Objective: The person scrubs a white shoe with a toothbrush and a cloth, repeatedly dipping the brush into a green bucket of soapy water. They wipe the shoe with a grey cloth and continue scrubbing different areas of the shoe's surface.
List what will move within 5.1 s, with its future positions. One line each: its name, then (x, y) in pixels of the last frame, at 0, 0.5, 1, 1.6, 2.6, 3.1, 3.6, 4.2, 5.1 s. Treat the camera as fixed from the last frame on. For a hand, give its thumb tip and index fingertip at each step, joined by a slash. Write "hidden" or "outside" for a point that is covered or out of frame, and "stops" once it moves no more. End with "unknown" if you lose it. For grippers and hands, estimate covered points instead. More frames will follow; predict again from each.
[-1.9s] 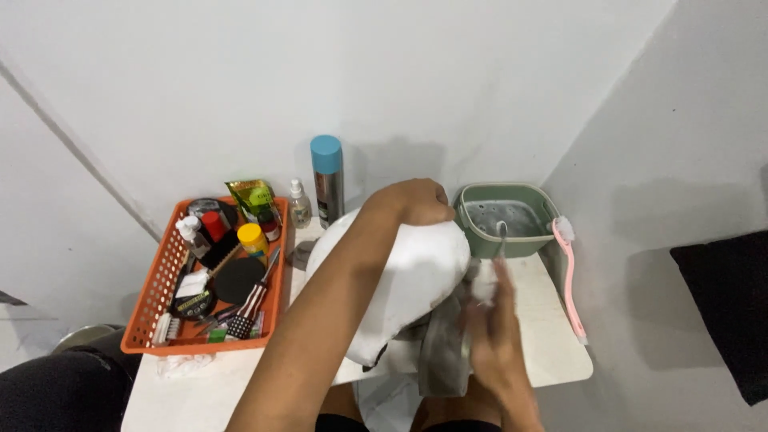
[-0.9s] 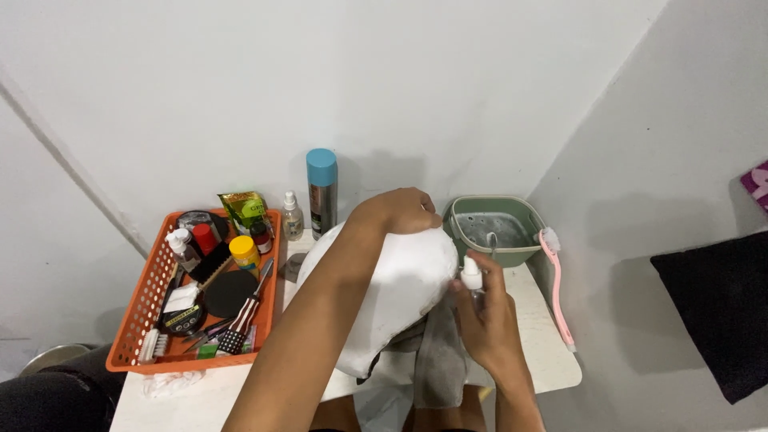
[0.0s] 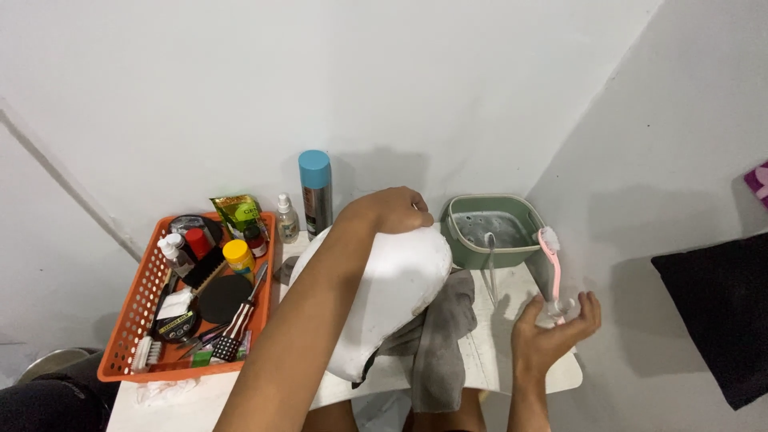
small translucent spray bottle: (557, 313) (536, 313) stops
clear toothbrush with dark bristles: (491, 264) (481, 260) (463, 295) (446, 299) (487, 237) (453, 282) (432, 310) (447, 317) (439, 327)
right hand: (543, 300)/(583, 296) (481, 282)/(481, 269) (470, 310)/(473, 314) (462, 317)/(465, 326) (501, 249)/(501, 250) (470, 298)/(467, 303) (466, 327)/(452, 330) (467, 335)/(459, 335) (461, 340)/(456, 345)

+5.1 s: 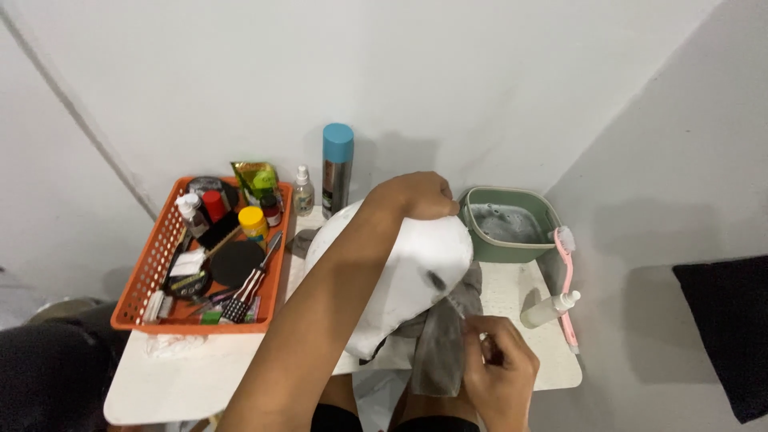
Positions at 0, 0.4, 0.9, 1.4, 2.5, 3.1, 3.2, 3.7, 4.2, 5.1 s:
clear toothbrush with dark bristles: (457, 308) (410, 344) (469, 296) (464, 277) (382, 357) (394, 360) (426, 335) (422, 331) (419, 327) (489, 224)
right hand: (470, 327)/(465, 331) (429, 362)/(423, 361) (486, 324)/(475, 320) (477, 303)/(470, 298) (399, 368)/(395, 368) (412, 367)/(406, 363) (438, 349)/(438, 346) (466, 330)/(458, 338) (432, 341)/(430, 338) (504, 224)/(501, 229)

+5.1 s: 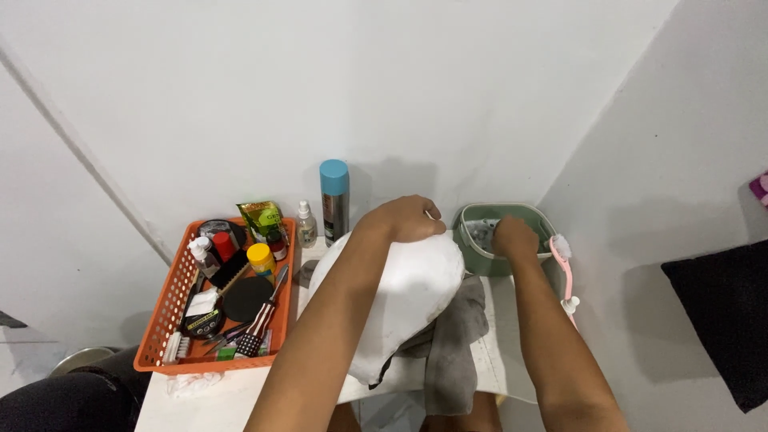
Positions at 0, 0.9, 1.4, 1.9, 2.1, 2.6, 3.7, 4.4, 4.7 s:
clear toothbrush with dark bristles: (487, 238) (470, 289) (420, 333) (459, 310) (473, 303) (430, 345) (439, 321) (410, 363) (408, 367)
left hand: (446, 231)/(434, 219) (441, 228)/(444, 224) (441, 225)/(444, 222) (436, 224)/(441, 222) (437, 222)/(440, 222) (440, 223)/(439, 218) (438, 223)/(441, 223) stops
right hand: (501, 236)/(499, 242) (484, 308)/(475, 309) (441, 352)/(431, 342) (485, 339)/(469, 337) (479, 320)/(476, 318) (447, 359)/(444, 362) (461, 350)/(451, 346) (422, 378)/(418, 374) (434, 368)/(429, 369)

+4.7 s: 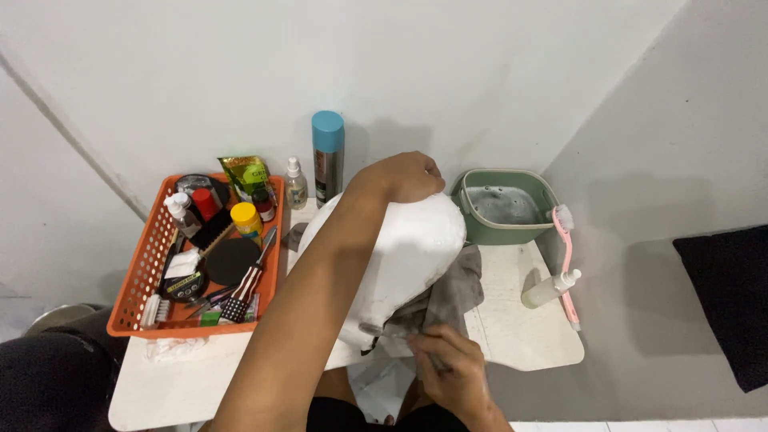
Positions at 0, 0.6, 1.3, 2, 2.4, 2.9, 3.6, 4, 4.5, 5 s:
clear toothbrush with dark bristles: (400, 336) (399, 340) (449, 286) (425, 309) (392, 332) (435, 296) (387, 341) (452, 303) (419, 328) (397, 338)
right hand: (427, 338)/(422, 339) (414, 346)/(410, 348) (464, 310)/(454, 310) (447, 319)/(441, 326) (402, 343)/(403, 343) (452, 312)/(445, 319) (401, 350)/(396, 348) (460, 315)/(457, 319) (433, 337)/(429, 337) (412, 349)/(409, 358)

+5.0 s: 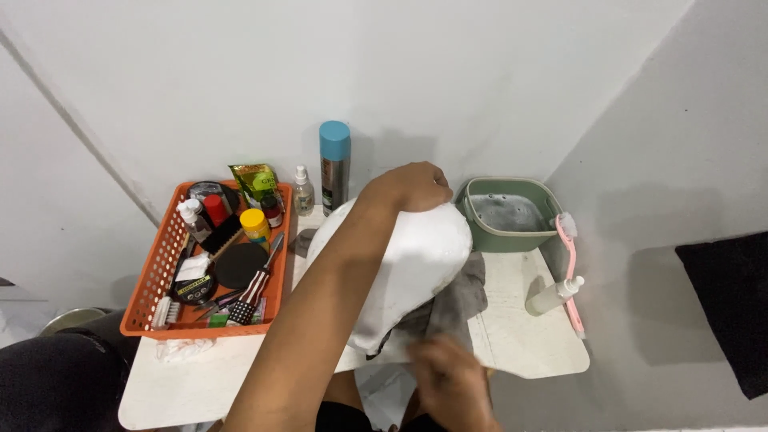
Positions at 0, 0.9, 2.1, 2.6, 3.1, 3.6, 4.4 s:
clear toothbrush with dark bristles: (402, 342) (387, 358) (402, 341) (414, 316) (463, 283) (414, 323) (378, 359)
right hand: (417, 354)/(414, 362) (405, 366)/(399, 363) (420, 356)/(417, 359) (436, 337)/(424, 332) (469, 305)/(468, 299) (428, 335)/(422, 343) (398, 369)/(393, 368)

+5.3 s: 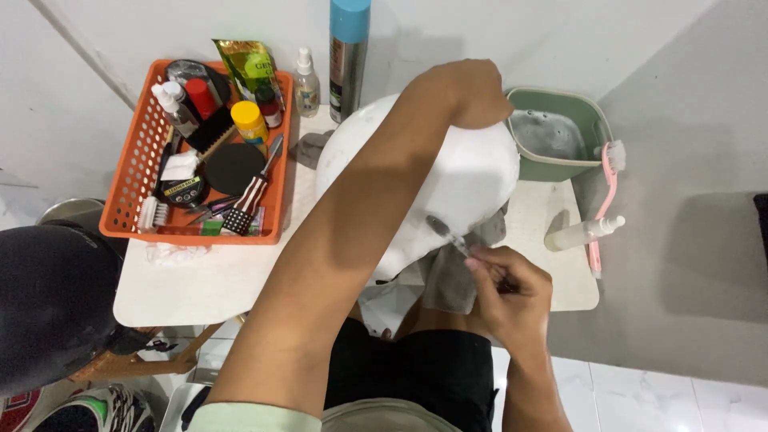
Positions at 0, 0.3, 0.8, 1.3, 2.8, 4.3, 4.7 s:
clear toothbrush with dark bristles: (460, 245) (466, 245) (501, 210) (519, 197) (550, 158) (490, 200) (495, 199)
left hand: (485, 108)/(474, 112) (483, 109)/(474, 107) (484, 107)/(483, 115) (475, 107)/(473, 109) (487, 103)/(476, 92) (484, 96)/(482, 97) (487, 100)/(486, 100)
right hand: (470, 262)/(472, 257) (475, 262)/(476, 261) (506, 227)/(511, 239) (521, 218)/(528, 218) (552, 174)/(558, 182) (500, 221)/(495, 229) (498, 226)/(496, 225)

